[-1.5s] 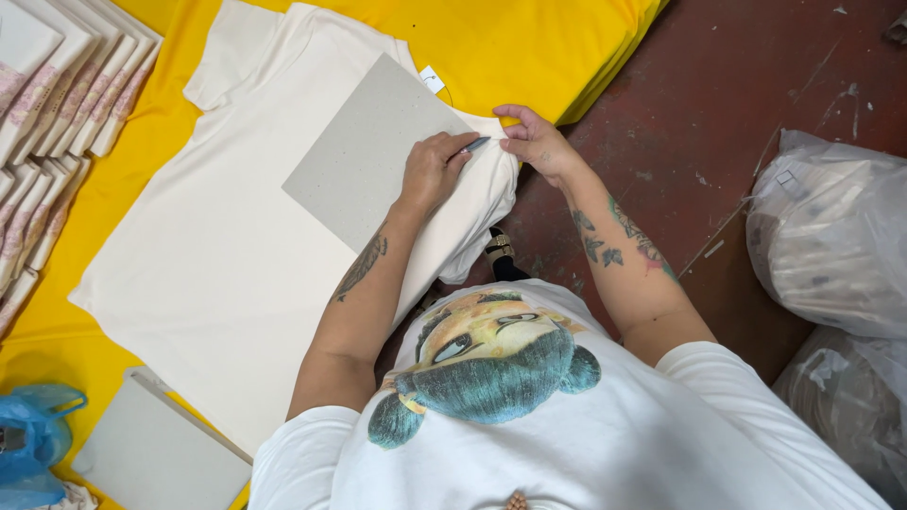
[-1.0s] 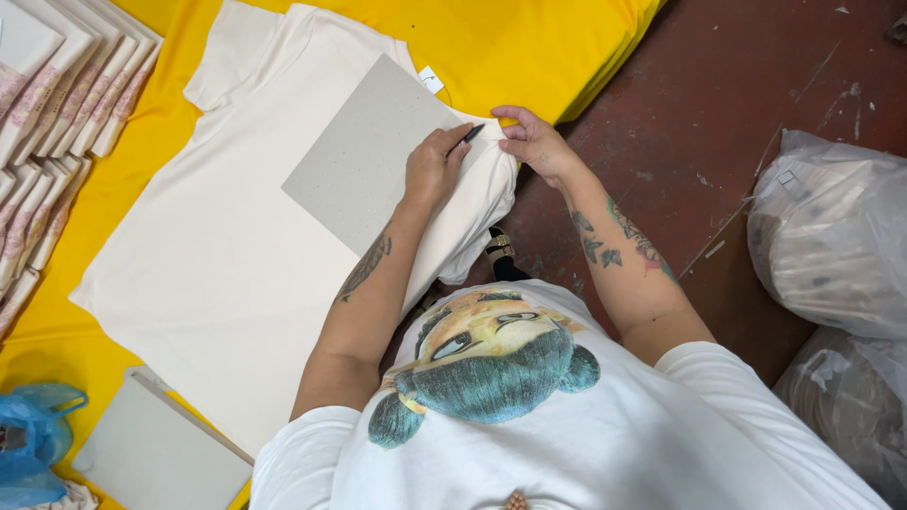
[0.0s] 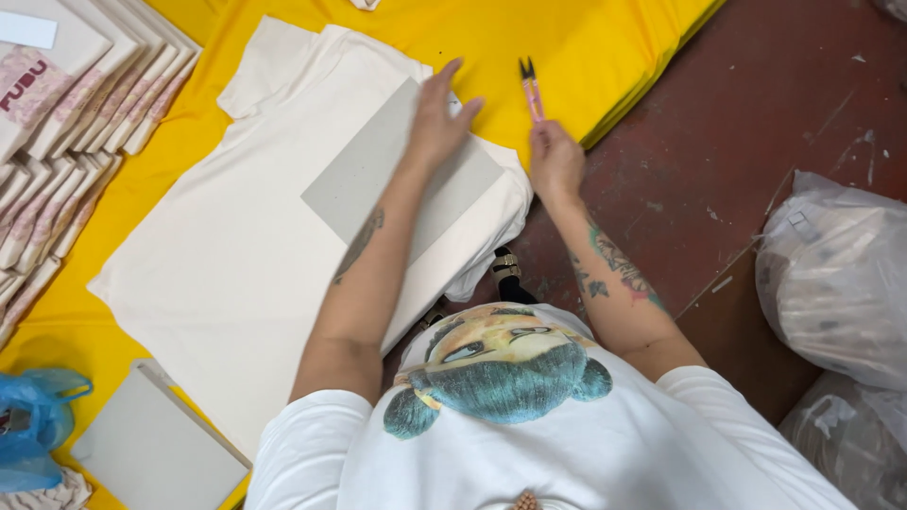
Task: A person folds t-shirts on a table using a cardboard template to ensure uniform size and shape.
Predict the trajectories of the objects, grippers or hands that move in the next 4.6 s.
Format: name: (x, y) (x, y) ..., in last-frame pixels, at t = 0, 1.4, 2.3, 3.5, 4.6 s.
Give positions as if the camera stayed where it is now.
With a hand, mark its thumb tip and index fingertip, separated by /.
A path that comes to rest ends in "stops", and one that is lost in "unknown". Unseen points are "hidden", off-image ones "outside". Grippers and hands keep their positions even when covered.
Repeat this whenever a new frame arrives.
cream FUBU t-shirt: (283, 234) (283, 234) (317, 241) (354, 260) (344, 267)
grey cardboard template: (397, 177) (409, 170) (454, 120) stops
pink thread snips: (533, 93) (553, 84) stops
left hand: (475, 104)/(454, 63) (381, 134)/(375, 128) (312, 138)/(288, 114) (438, 233)/(438, 217) (446, 234)/(444, 228)
right hand: (534, 139)/(531, 135) (405, 198)/(403, 162) (407, 202)/(405, 163) (445, 181)/(442, 160) (404, 193)/(402, 162)

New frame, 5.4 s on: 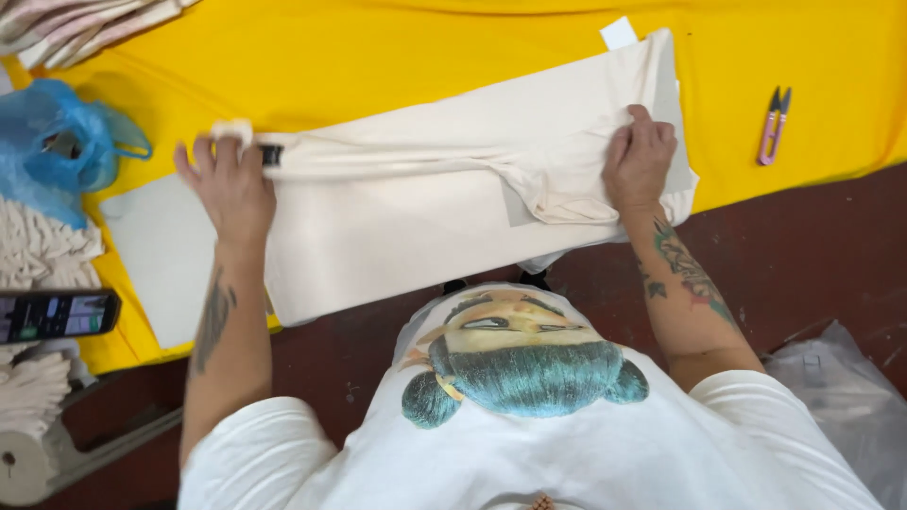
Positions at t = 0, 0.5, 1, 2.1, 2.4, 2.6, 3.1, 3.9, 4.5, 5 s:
cream FUBU t-shirt: (461, 191) (454, 188) (456, 187) (470, 198) (465, 191) (464, 194) (481, 203) (461, 191) (474, 187) (451, 176)
left hand: (253, 167)/(257, 164) (248, 166)/(227, 161) (340, 111)/(341, 110) (654, 52)/(625, 52) (641, 57)/(645, 41) (646, 38)/(638, 30) (632, 101)/(626, 76) (511, 262)/(484, 251) (560, 207)/(574, 209) (505, 132)/(510, 115)
right hand: (625, 130)/(630, 110) (627, 124)/(622, 112) (616, 138)/(625, 110) (619, 144)/(640, 119) (617, 140)/(627, 130) (617, 140)/(624, 134) (624, 140)/(630, 123) (600, 155)/(638, 124) (631, 139)/(638, 139) (635, 127)/(655, 123)

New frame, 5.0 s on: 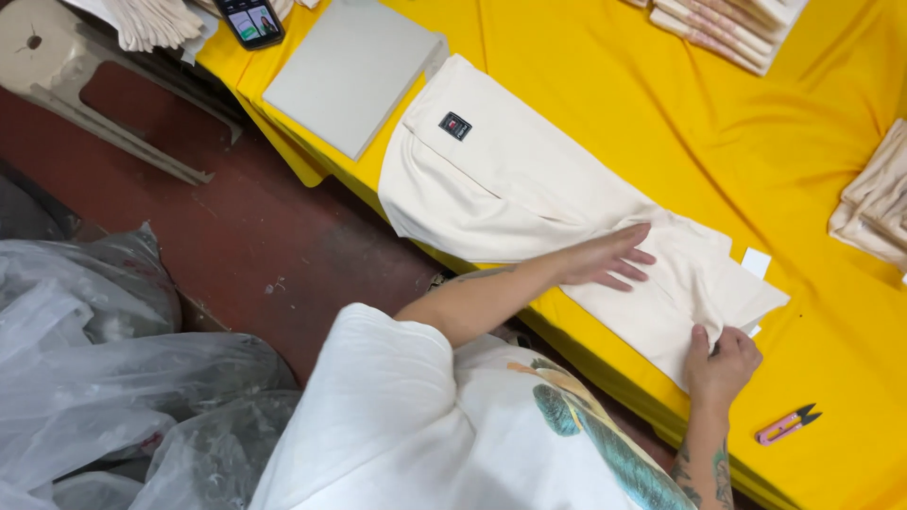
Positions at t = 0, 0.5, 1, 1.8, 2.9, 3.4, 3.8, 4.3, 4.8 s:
cream FUBU t-shirt: (574, 220) (582, 232) (589, 236) (560, 230) (569, 221) (556, 217) (558, 210) (553, 202) (559, 212)
left hand: (639, 233)/(640, 231) (309, 46)/(278, 7) (266, 18)/outside (566, 202)/(582, 196) (707, 248)/(696, 234) (449, 247)/(461, 218) (383, 80)/(395, 75) (385, 99)/(379, 106) (436, 73)/(443, 63)
right hand: (700, 329)/(715, 342) (716, 324)/(725, 355) (723, 327)/(728, 357) (709, 310)/(720, 327) (689, 289)/(695, 296) (698, 289)/(703, 293) (706, 292)/(709, 305) (714, 293)/(718, 305) (713, 293)/(719, 304)

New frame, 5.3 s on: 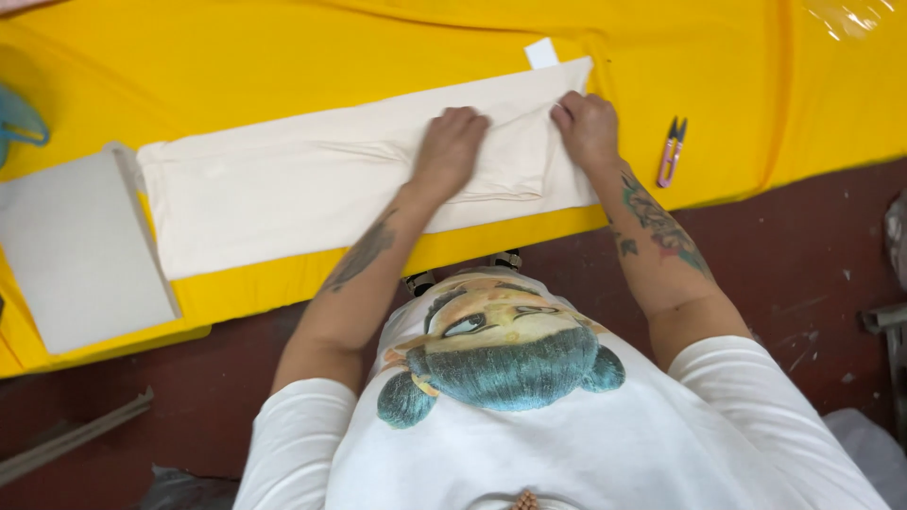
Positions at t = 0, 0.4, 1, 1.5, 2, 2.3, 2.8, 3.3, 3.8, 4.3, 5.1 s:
cream FUBU t-shirt: (376, 173) (371, 171) (387, 174) (390, 181) (372, 169) (450, 151) (536, 146) (571, 145) (575, 154) stops
left hand: (471, 133)/(479, 119) (533, 112)/(533, 104) (511, 110)/(510, 87) (199, 232)/(143, 235) (183, 210)/(178, 190) (329, 100)/(342, 69) (698, 157)/(669, 111) (495, 160)/(495, 148) (522, 182)/(534, 137) (527, 192)/(537, 140) (539, 197)/(537, 149)
right hand: (554, 106)/(565, 112) (549, 106)/(553, 103) (485, 192)/(492, 163) (460, 230)/(465, 184) (444, 260)/(443, 212) (449, 270)/(439, 229) (465, 262)/(457, 227) (454, 266)/(442, 224) (489, 222)/(488, 205) (535, 160)/(556, 123) (542, 147)/(547, 112)

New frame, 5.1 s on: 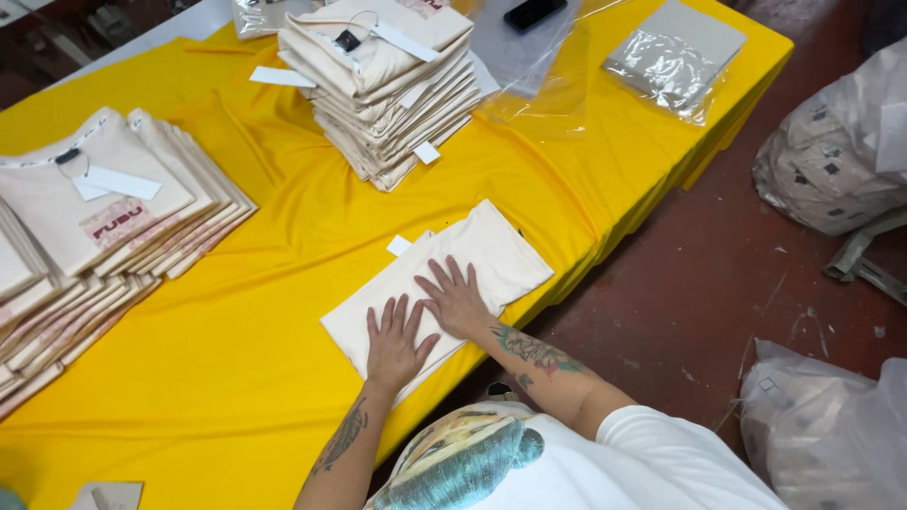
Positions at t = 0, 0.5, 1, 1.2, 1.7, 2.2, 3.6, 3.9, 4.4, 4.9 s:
cream FUBU t-shirt: (434, 295) (434, 295) (434, 295) (441, 297) (409, 264) (340, 358) (334, 358) (337, 353) (333, 350) (327, 358)
pink thread snips: (511, 256) (511, 256) (511, 256) (511, 256) (511, 256) (511, 256) (511, 256) (511, 256) (434, 303) (344, 358)
left hand: (439, 336)/(422, 305) (436, 332)/(425, 305) (395, 335)/(371, 313) (372, 350)/(344, 345) (363, 286)/(356, 276) (256, 426)/(279, 400) (341, 353)/(349, 351) (392, 344)/(383, 313) (353, 321)/(337, 302) (354, 347)/(368, 332)
right hand: (420, 302)/(414, 279) (424, 303)/(419, 279) (428, 302)/(426, 275) (431, 298)/(428, 271) (469, 260)/(469, 261) (487, 261)/(463, 283) (414, 274)/(411, 254) (414, 285)/(425, 273) (481, 254)/(487, 231) (392, 346)/(388, 337)

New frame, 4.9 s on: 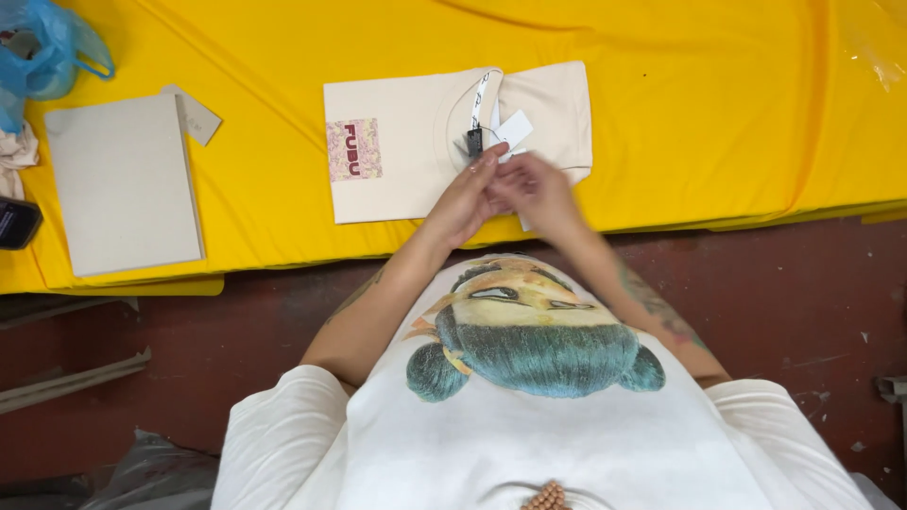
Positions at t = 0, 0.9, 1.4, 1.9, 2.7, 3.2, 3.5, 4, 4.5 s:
cream FUBU t-shirt: (451, 144) (445, 148) (445, 149) (447, 157) (446, 148) (437, 151) (415, 156) (408, 158) (398, 152)
pink thread snips: (471, 159) (454, 169) (463, 170) (360, 166) (198, 159) stops
left hand: (487, 155)/(501, 147) (451, 178)/(451, 160) (457, 176)/(460, 160) (299, 148)/(262, 121) (406, 114)/(386, 101) (475, 129)/(453, 111) (467, 133)/(457, 113) (431, 103)/(438, 104) (448, 98)/(449, 99)
right hand: (513, 179)/(515, 166) (475, 157)/(473, 159) (474, 157)/(472, 158) (572, 140)/(597, 129) (559, 152)/(578, 146) (518, 134)/(521, 119) (470, 132)/(467, 118) (477, 127)/(457, 127) (454, 192)/(448, 148)

